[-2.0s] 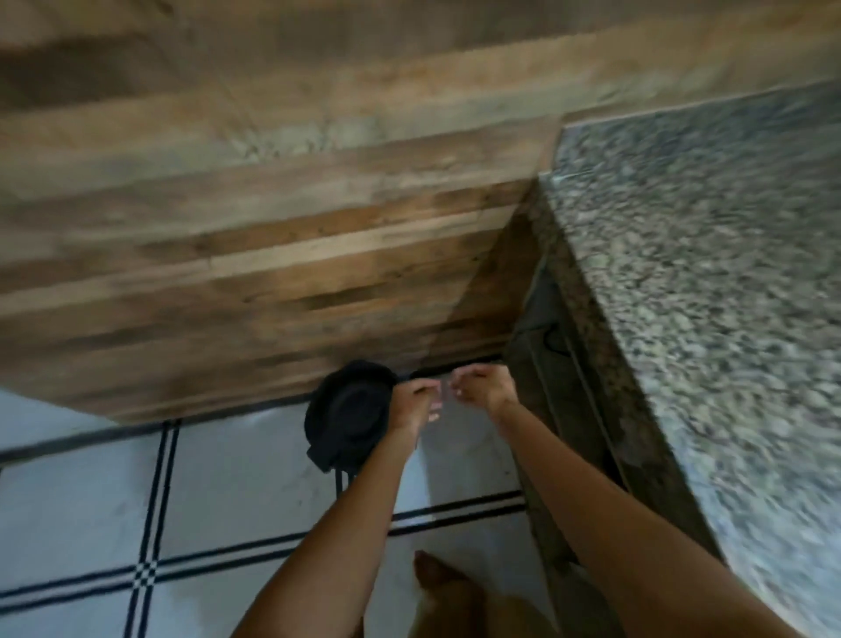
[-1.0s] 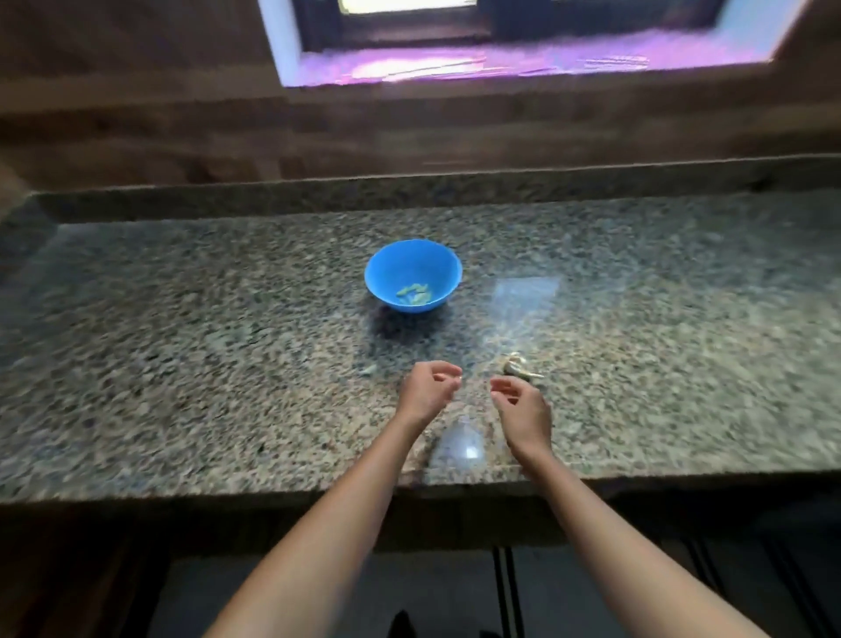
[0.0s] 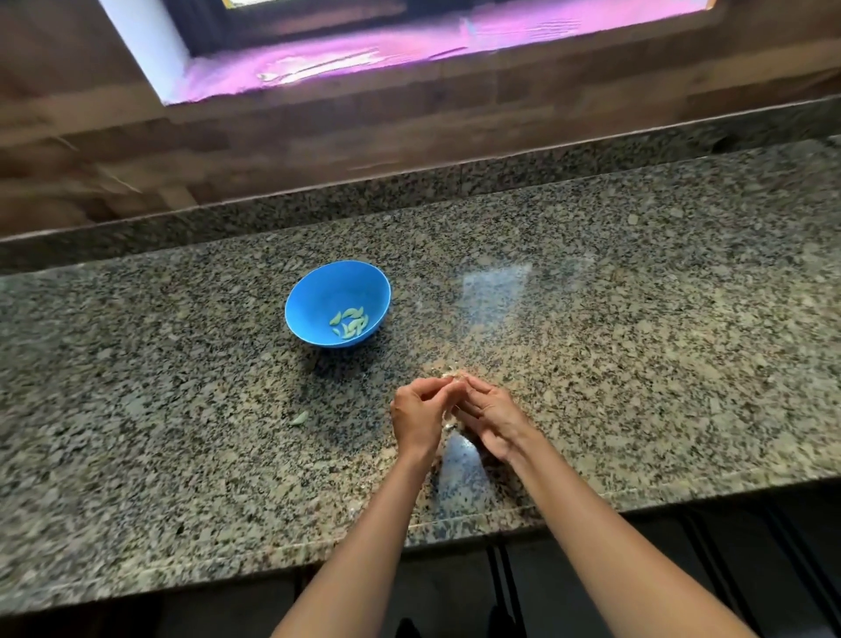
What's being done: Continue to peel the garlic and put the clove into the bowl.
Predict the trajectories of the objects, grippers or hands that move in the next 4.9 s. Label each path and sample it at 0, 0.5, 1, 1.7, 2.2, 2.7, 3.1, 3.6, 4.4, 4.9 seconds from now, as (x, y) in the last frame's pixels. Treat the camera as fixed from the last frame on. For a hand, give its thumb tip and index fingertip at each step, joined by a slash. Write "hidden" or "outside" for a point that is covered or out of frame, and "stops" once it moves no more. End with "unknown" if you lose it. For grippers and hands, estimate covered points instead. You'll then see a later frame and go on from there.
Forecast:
garlic bulb: (451, 381) (440, 380) (459, 396) (453, 410) stops
garlic clove: hidden hidden (403, 400) (398, 407) (394, 413) (386, 421) (391, 424) (381, 423) (379, 423) (395, 419)
left hand: (462, 384)/(454, 378) (433, 379)/(435, 375) (405, 396)/(403, 400) (404, 407)/(402, 415) (392, 407)/(394, 405) (380, 417)/(385, 440) (386, 426)/(390, 446) (382, 433)/(388, 437) (370, 420)/(376, 431) (385, 412)/(388, 428)
right hand: (455, 387)/(452, 379) (438, 386)/(435, 374) (448, 401)/(463, 388) (408, 418)/(405, 399) (393, 420)/(387, 423) (398, 413)/(401, 428) (411, 422)/(405, 431) (414, 429)/(405, 421) (386, 417)/(385, 439) (401, 417)/(396, 429)

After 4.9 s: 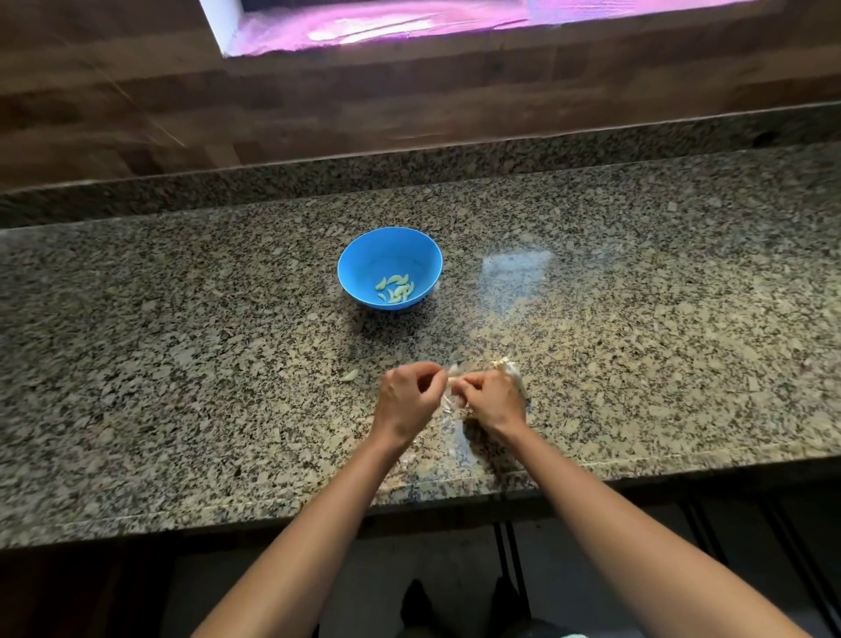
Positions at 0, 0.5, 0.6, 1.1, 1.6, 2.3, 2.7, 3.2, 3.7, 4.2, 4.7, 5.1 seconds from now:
garlic clove: (350, 376) (350, 376) (350, 376) (350, 376) (367, 336) (394, 275) hidden hidden hidden hidden hidden hidden
garlic clove: (451, 378) (448, 382) (445, 385) (432, 381) (430, 365) (445, 345) (426, 357) (400, 376) stops
papery garlic skins: (449, 397) (445, 403) (443, 406) (439, 406) (435, 406) (435, 406) (435, 406) (426, 412) (417, 418) (454, 412) (531, 412) (541, 417)
left hand: (442, 371)/(443, 386) (446, 385)/(443, 375) (442, 389)/(439, 382) (431, 386)/(431, 382) (358, 369)/(367, 373) (396, 271)/(390, 263) (425, 360)/(420, 347) (458, 369)/(464, 354) (414, 413)/(421, 411) (455, 404)/(448, 367) (503, 471)/(509, 426) (446, 467)/(457, 465)
right hand: (453, 378)/(447, 390) (450, 383)/(444, 392) (445, 388)/(438, 391) (433, 381)/(430, 378) (433, 363)/(430, 359) (450, 346)/(447, 345) (447, 364)/(442, 364) (486, 371)/(479, 368) (461, 394)/(451, 398) (447, 404)/(445, 409) (528, 405)/(523, 404) (541, 410)/(536, 408)

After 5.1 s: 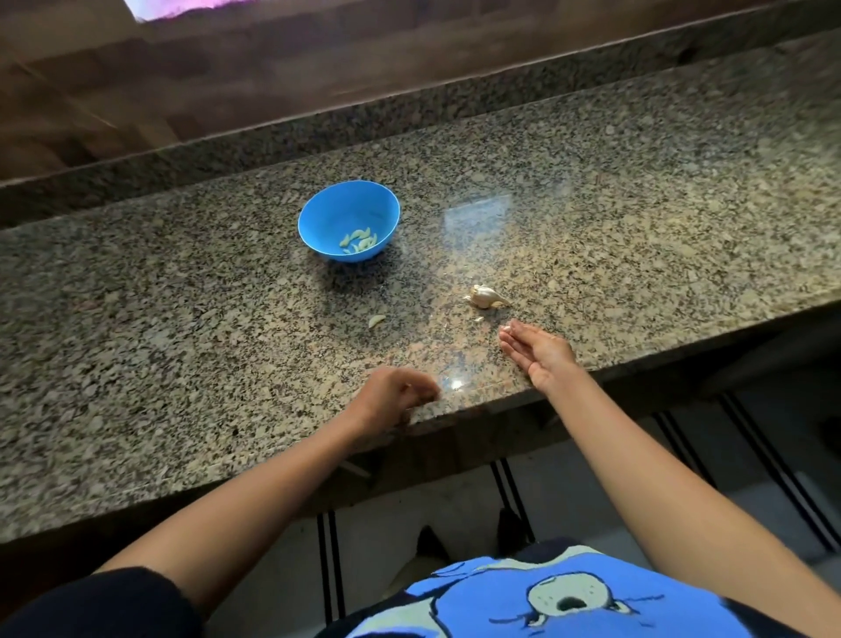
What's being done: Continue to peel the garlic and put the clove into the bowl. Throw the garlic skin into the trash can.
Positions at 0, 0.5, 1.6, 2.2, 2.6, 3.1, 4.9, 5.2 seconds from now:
papery garlic skins: (510, 332) (498, 330) (441, 331) (428, 361) (358, 394) outside outside outside
left hand: (431, 391)/(440, 387) (450, 309)/(470, 292) (391, 365)/(386, 364) (410, 394)/(402, 391) (329, 401)/(328, 399) outside outside outside
right hand: (509, 326)/(505, 326) (497, 324)/(495, 324) (442, 321)/(441, 324) (424, 355)/(422, 357) (359, 389)/(352, 392) outside outside outside

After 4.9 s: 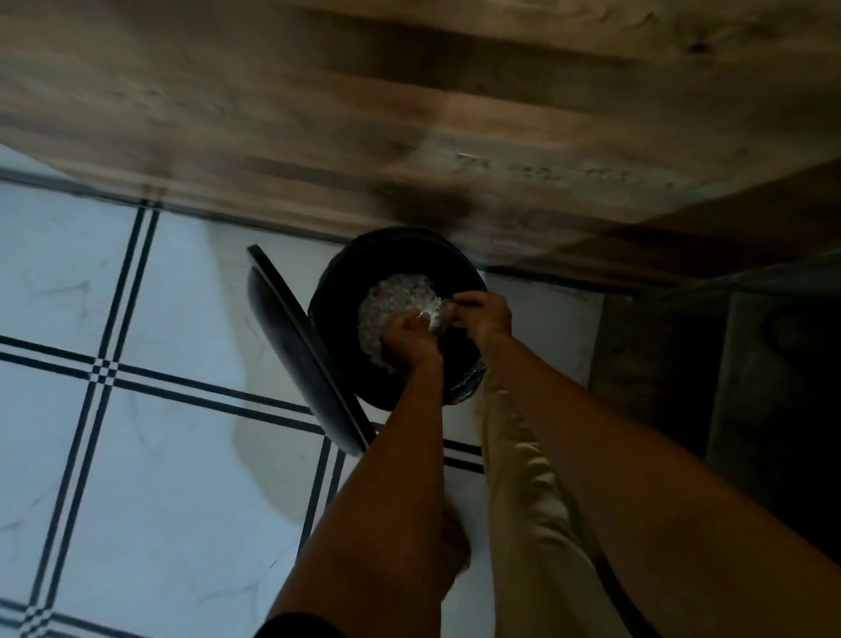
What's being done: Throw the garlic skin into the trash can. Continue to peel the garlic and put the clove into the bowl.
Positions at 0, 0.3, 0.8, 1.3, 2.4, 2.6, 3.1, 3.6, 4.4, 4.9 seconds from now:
papery garlic skins: (432, 314) (402, 338) hidden hidden hidden hidden hidden hidden hidden hidden
left hand: (417, 320)/(421, 312) (449, 325)/(455, 311) unknown
right hand: (439, 313)/(443, 301) (471, 314)/(470, 299) unknown

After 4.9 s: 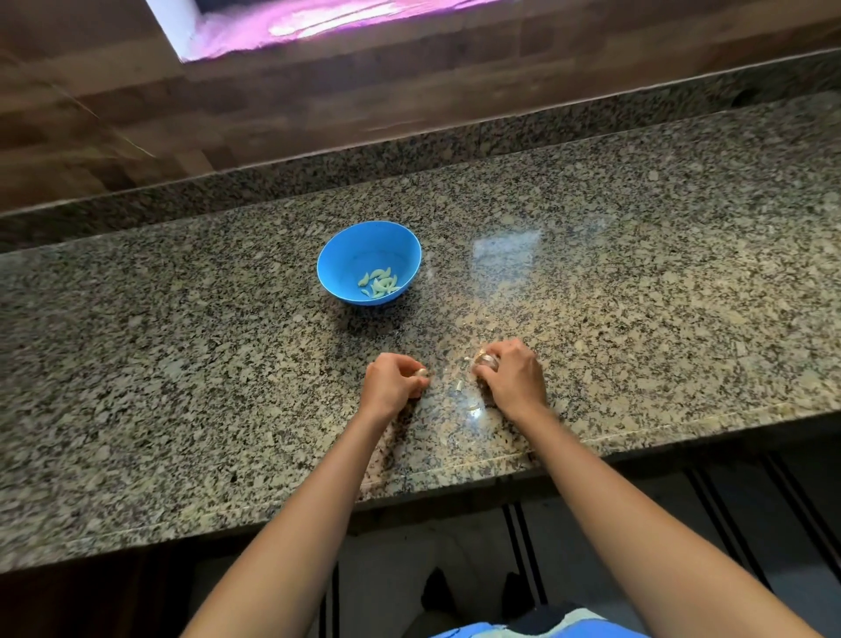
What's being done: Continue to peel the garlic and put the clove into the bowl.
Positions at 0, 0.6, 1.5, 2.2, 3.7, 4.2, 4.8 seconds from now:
left hand: (429, 376)/(425, 370) (398, 376)/(403, 380) (417, 383)/(423, 376) (425, 381)/(426, 379) (409, 375)/(413, 386) (402, 372)/(409, 386) (416, 373)/(421, 382)
right hand: (478, 364)/(487, 352) (439, 386)/(433, 393) (421, 381)/(411, 376) (426, 390)/(421, 395) (431, 370)/(425, 363) (420, 370)/(416, 383) (425, 375)/(422, 386)

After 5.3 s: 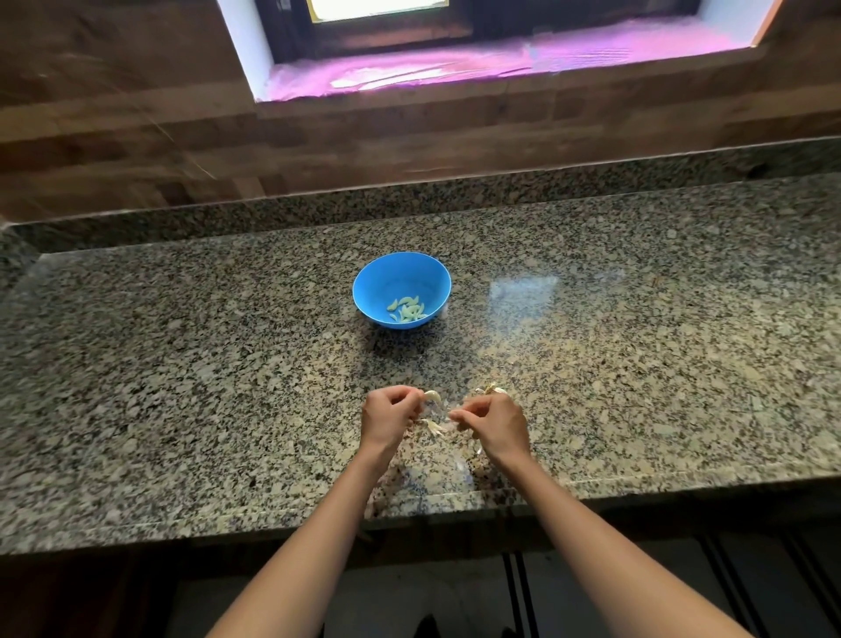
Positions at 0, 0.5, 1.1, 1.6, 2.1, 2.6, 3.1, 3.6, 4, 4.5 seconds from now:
garlic clove: (432, 396) (441, 402) (448, 394) (454, 399) (450, 408) (383, 401) stops
papery garlic skins: (434, 428) (434, 428) (434, 428) (434, 428) (434, 428) (434, 428) (467, 421) (444, 433) (480, 453) (479, 441)
left hand: (421, 396)/(429, 403) (431, 407)/(439, 415) (437, 393)/(442, 404) (435, 411)/(436, 403) (447, 407)/(446, 403) (378, 398)/(375, 394) (458, 444)/(477, 415) (443, 417)/(445, 405) (471, 422)/(476, 408) (439, 398)/(440, 383)
right hand: (448, 409)/(451, 418) (447, 403)/(438, 407) (452, 390)/(449, 395) (450, 409)/(454, 408) (456, 407)/(450, 414) (484, 407)/(478, 396) (480, 410)/(474, 399) (464, 419)/(443, 431) (468, 419)/(461, 427) (477, 416)/(458, 417)

